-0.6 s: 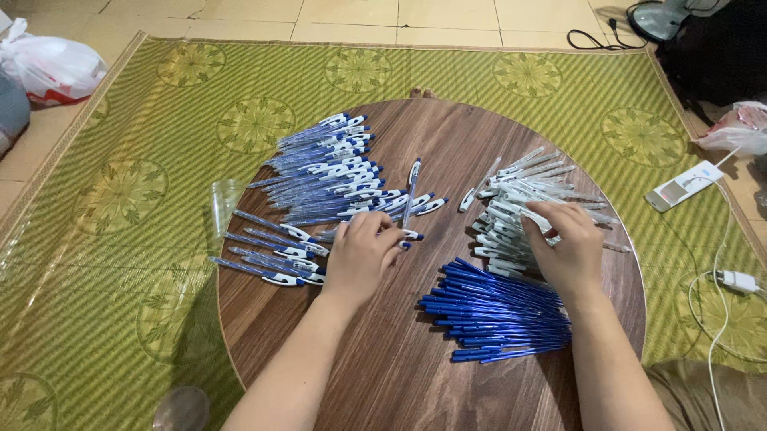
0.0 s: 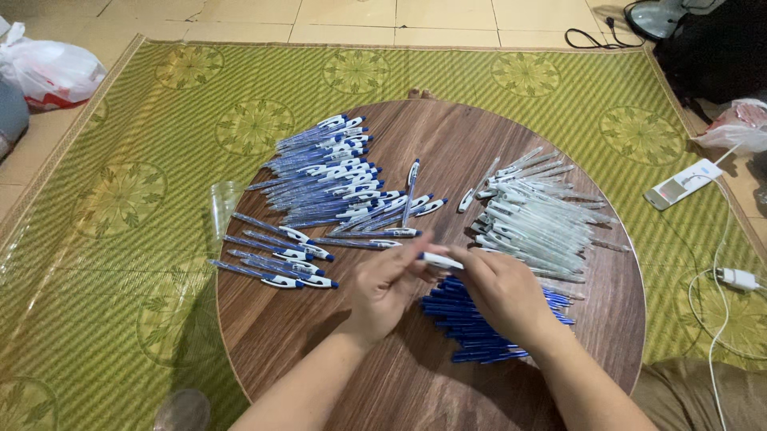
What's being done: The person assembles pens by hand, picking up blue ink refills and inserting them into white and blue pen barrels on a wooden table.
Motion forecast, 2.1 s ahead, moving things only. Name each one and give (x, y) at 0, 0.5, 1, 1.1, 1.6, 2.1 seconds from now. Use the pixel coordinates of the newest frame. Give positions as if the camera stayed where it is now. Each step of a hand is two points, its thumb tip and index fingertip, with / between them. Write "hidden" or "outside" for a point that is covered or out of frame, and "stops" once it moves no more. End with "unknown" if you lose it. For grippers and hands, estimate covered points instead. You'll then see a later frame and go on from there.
clear pen barrel with white clip: (465, 266) (463, 261) (477, 265) (477, 265) (508, 258) (506, 258)
left hand: (426, 264)/(434, 235) (414, 248)/(416, 250) (446, 272)/(456, 250) (438, 269)/(454, 254) (427, 263)/(448, 254) (430, 270)/(447, 257)
right hand: (459, 267)/(446, 249) (474, 263)/(463, 252) (476, 256)/(468, 256) (476, 256)/(468, 255) (483, 256)/(504, 245) (483, 255)/(504, 248)

